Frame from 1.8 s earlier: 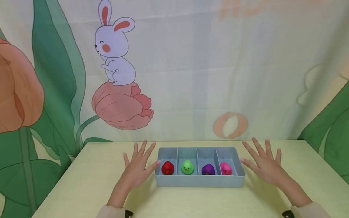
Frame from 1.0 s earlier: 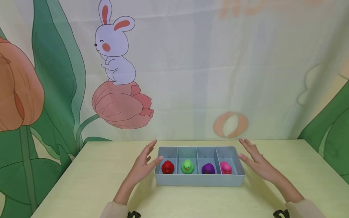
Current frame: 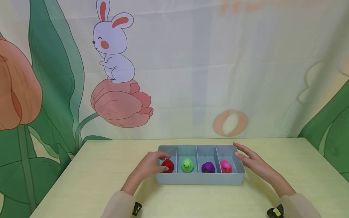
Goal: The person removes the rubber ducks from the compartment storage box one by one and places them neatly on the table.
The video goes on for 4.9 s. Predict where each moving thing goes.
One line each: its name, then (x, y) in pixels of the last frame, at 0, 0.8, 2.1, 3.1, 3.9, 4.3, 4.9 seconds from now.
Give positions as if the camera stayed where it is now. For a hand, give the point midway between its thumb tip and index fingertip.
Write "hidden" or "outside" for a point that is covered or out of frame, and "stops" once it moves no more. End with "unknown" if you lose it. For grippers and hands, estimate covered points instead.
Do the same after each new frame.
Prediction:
red rubber duck: (168, 166) (169, 166) (162, 152) (148, 148) stops
left hand: (170, 158) (168, 160) (164, 146) (150, 142) (152, 143) (153, 142) (156, 140)

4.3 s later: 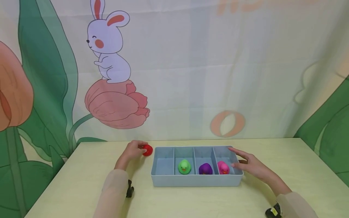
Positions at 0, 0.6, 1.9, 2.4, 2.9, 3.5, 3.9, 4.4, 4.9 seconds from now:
green rubber duck: (184, 167) (184, 167) (184, 167) (184, 167) (186, 166) (186, 166) (184, 160) (175, 153) (160, 149)
left hand: (149, 144) (153, 142) (180, 156) (185, 158) (186, 160) (186, 159) (185, 155) (176, 147) (161, 143)

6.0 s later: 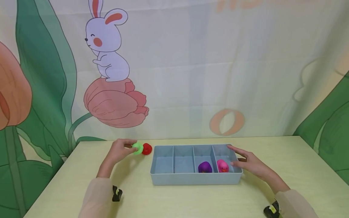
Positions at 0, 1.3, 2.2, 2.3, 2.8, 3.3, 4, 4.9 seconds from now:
left hand: (141, 142) (138, 144) (142, 140) (144, 141) (158, 146) (174, 151) (194, 155) (205, 160)

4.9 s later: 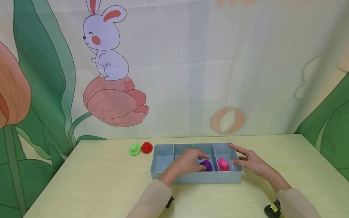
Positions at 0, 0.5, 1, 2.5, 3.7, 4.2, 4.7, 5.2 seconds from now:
purple rubber duck: (206, 165) (206, 166) (207, 165) (189, 152) (145, 145) (131, 146) (123, 146) (121, 150)
left hand: (205, 159) (204, 160) (204, 161) (189, 148) (147, 141) (135, 141) (127, 142) (126, 145)

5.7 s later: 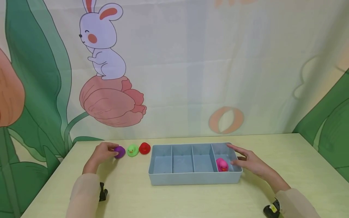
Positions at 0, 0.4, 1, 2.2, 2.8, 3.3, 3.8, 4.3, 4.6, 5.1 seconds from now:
left hand: (123, 146) (124, 146) (124, 142) (166, 142) (191, 144) (212, 150) (221, 155) (219, 160) stops

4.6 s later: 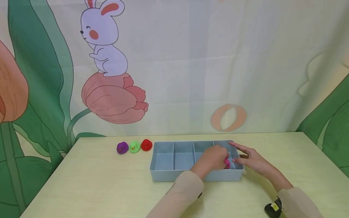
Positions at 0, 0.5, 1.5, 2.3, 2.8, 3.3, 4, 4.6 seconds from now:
pink rubber duck: (226, 163) (227, 162) (211, 144) (164, 134) (141, 138) (121, 143) (110, 149) (110, 151)
left hand: (220, 159) (222, 158) (209, 139) (165, 131) (143, 133) (124, 137) (115, 143) (115, 146)

